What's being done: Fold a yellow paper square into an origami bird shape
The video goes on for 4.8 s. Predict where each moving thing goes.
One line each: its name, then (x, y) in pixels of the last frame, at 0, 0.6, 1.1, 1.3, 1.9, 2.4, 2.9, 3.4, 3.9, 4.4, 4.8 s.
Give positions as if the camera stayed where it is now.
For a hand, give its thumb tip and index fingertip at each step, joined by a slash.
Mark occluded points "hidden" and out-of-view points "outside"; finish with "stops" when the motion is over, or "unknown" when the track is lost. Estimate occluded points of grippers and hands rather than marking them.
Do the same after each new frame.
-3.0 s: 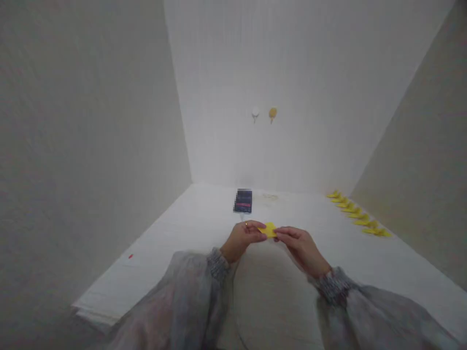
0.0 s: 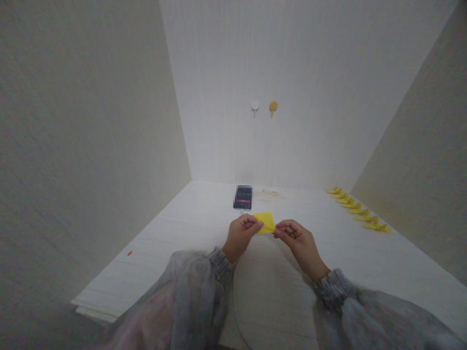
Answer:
folded yellow origami paper: (265, 223) (265, 224) (266, 225) (265, 225) (265, 226) (266, 226) (268, 231) (271, 233) (269, 243) (263, 235) (266, 238)
left hand: (263, 224)/(258, 225) (263, 225)/(259, 227) (263, 226)/(259, 227) (264, 226)/(259, 226) (263, 225)/(259, 227) (263, 225)/(256, 222) (268, 233)/(257, 225) (263, 225)/(256, 221) (270, 246)/(262, 228) (262, 237)/(253, 222) (267, 242)/(257, 226)
right hand: (276, 230)/(277, 228) (276, 229)/(276, 225) (274, 232)/(276, 227) (273, 231)/(276, 226) (273, 232)/(278, 225) (272, 232)/(277, 226) (267, 236)/(269, 228) (273, 238)/(274, 226) (269, 248)/(269, 232) (286, 239)/(280, 226) (274, 241)/(269, 233)

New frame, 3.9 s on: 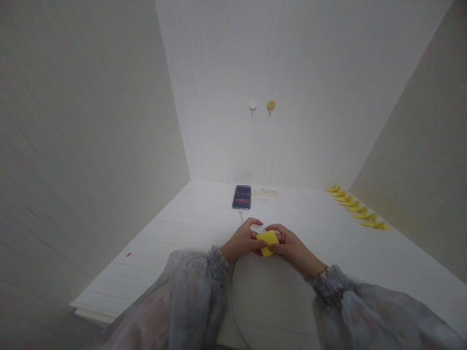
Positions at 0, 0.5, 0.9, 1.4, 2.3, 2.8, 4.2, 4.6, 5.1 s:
folded yellow origami paper: (268, 242) (262, 234) (265, 237) (263, 235) (263, 231) (264, 237) (266, 238) stops
left hand: (269, 245)/(261, 227) (261, 236)/(252, 221) (266, 240)/(256, 225) (261, 239)/(252, 224) (262, 227)/(255, 220) (265, 237)/(263, 230) (268, 240)/(267, 232) (268, 241)/(269, 229) (265, 245)/(267, 233)
right hand: (268, 247)/(267, 230) (284, 237)/(279, 225) (272, 239)/(268, 232) (281, 250)/(273, 230) (273, 233)/(269, 224) (273, 245)/(270, 239) (272, 240)/(271, 247) (276, 237)/(272, 243) (274, 251)/(270, 247)

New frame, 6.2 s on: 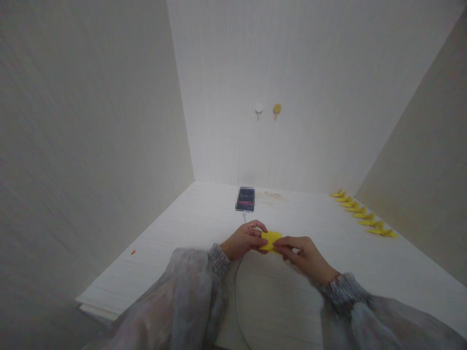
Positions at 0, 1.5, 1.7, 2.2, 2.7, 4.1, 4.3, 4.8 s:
right hand: (277, 247)/(273, 248) (276, 233)/(276, 239) (276, 234)/(277, 239) (276, 235)/(276, 241) (275, 235)/(277, 242) (276, 237)/(280, 232) stops

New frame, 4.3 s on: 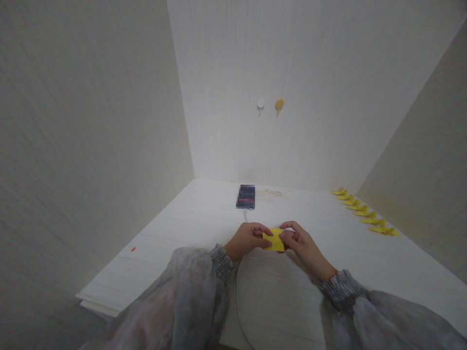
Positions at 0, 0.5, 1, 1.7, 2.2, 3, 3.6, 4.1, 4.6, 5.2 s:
folded yellow origami paper: (274, 240) (276, 243) (274, 244) (279, 245) (284, 238) (278, 243) (282, 241) (276, 243) (273, 240) (271, 232)
left hand: (273, 247)/(271, 236) (274, 244)/(264, 231) (277, 248)/(264, 231) (276, 255)/(271, 235) (273, 252)/(266, 235) (277, 249)/(267, 233) (277, 249)/(266, 232) (279, 249)/(266, 231) (277, 245)/(262, 228) (275, 238)/(267, 227)

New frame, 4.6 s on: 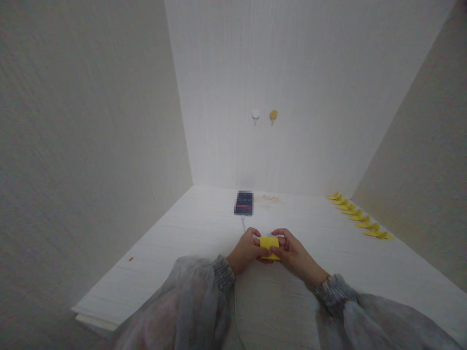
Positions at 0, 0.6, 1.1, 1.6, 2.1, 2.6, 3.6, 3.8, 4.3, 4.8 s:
folded yellow origami paper: (270, 247) (268, 239) (268, 242) (269, 247) (269, 250) (268, 251) (269, 256) stops
left hand: (274, 252)/(259, 236) (272, 245)/(264, 235) (270, 240)/(266, 240) (269, 240)/(266, 236) (268, 240)/(266, 240) (271, 246)/(262, 234) (267, 246)/(267, 248) (267, 248)/(266, 248) (267, 253)/(266, 256) (265, 251)/(261, 255)
right hand: (271, 246)/(273, 235) (273, 241)/(272, 243) (273, 241)/(270, 242) (274, 242)/(271, 239) (275, 244)/(272, 242) (271, 244)/(269, 246) (269, 246)/(269, 251) (270, 248)/(267, 252) (272, 249)/(268, 251) (281, 261)/(266, 248)

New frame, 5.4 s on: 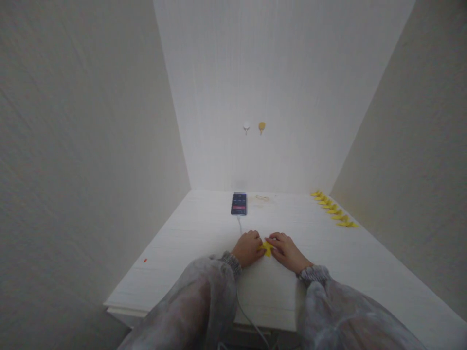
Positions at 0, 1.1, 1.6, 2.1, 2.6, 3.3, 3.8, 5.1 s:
folded yellow origami paper: (267, 249) (265, 237) stops
left hand: (266, 250)/(263, 246) (261, 233)/(259, 231) (264, 242)/(263, 233) (262, 242)/(262, 234) (263, 244)/(263, 233) (264, 245)/(263, 234) (267, 249)/(265, 236) (263, 237)/(262, 238)
right hand: (273, 248)/(264, 240) (271, 240)/(266, 229) (275, 237)/(270, 230) (274, 238)/(269, 228) (274, 237)/(269, 227) (274, 237)/(269, 226) (274, 237)/(268, 227) (273, 237)/(272, 236)

